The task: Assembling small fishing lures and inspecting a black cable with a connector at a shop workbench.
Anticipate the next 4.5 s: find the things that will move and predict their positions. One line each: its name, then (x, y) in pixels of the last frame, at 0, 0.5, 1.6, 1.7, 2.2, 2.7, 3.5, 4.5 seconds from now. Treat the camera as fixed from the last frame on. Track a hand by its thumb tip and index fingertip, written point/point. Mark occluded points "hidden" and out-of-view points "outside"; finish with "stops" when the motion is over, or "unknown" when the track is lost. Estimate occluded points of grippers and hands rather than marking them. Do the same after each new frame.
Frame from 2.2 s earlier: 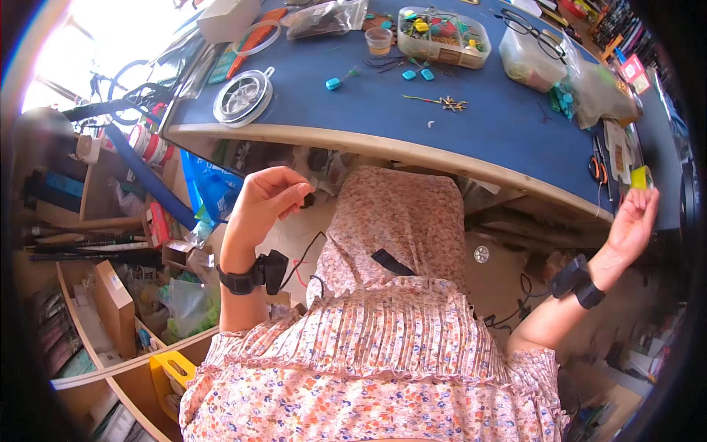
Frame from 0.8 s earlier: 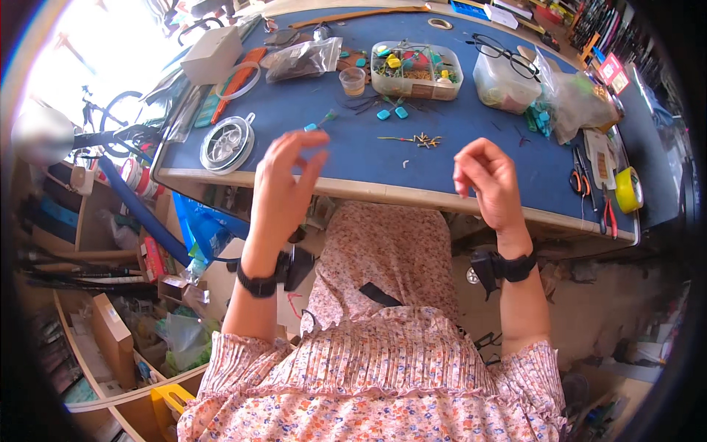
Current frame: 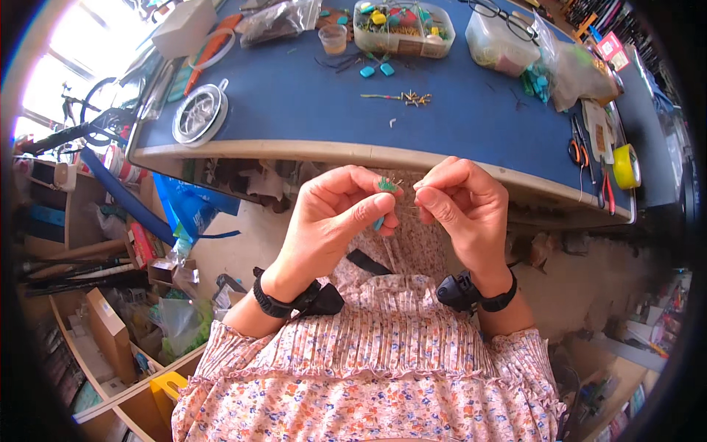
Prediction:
turquoise lure with green tuft: (383, 201) (391, 218) (403, 176) (411, 180) (392, 180) (385, 183) (387, 188) (409, 170)
left hand: (385, 200)/(388, 190) (392, 216)/(396, 209) (413, 185)/(411, 175) (417, 181)/(416, 175) (397, 171)/(399, 171) (383, 173)/(388, 175) (388, 180)/(387, 178) (410, 164)/(411, 160)
right hand: (424, 199)/(425, 192) (409, 214)/(410, 206) (425, 174)/(427, 167) (431, 170)/(433, 162) (429, 180)/(438, 178) (417, 189)/(429, 194) (419, 183)/(430, 185) (433, 165)/(438, 162)

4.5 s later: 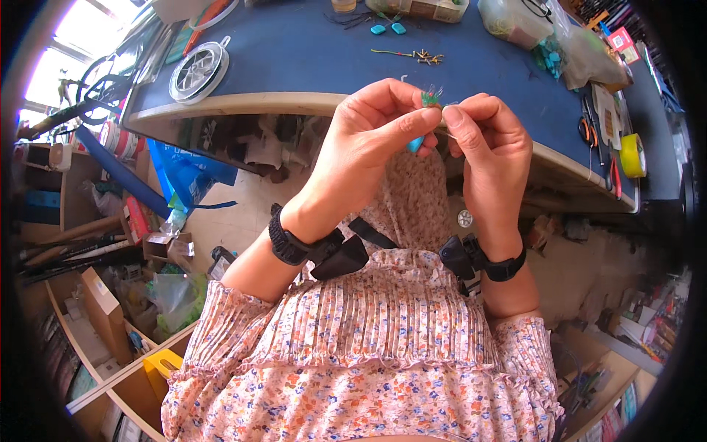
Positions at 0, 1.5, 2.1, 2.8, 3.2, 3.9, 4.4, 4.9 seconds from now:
turquoise lure with green tuft: (424, 119) (416, 137) (408, 134) (409, 138) (408, 139) (415, 135) (410, 146) (408, 125)
left hand: (427, 113)/(427, 109) (422, 134)/(419, 122) (409, 122)/(416, 120) (411, 130)/(416, 125) (411, 130)/(413, 126) (428, 141)/(421, 140) (421, 156)/(408, 157) (418, 132)/(410, 125)
right hand: (451, 115)/(456, 112) (438, 130)/(446, 130) (446, 141)/(458, 137) (439, 144)/(454, 146) (445, 141)/(457, 143) (444, 136)/(452, 138) (446, 152)/(453, 150) (433, 130)/(436, 126)

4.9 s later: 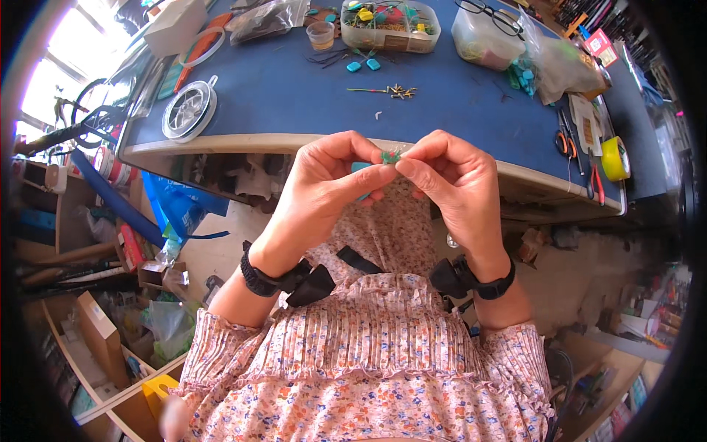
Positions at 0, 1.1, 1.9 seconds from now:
left hand: (388, 170)/(381, 164) (382, 168)/(381, 167) (377, 157)/(377, 164)
right hand: (402, 167)/(406, 162) (404, 167)/(406, 169) (413, 172)/(423, 171)

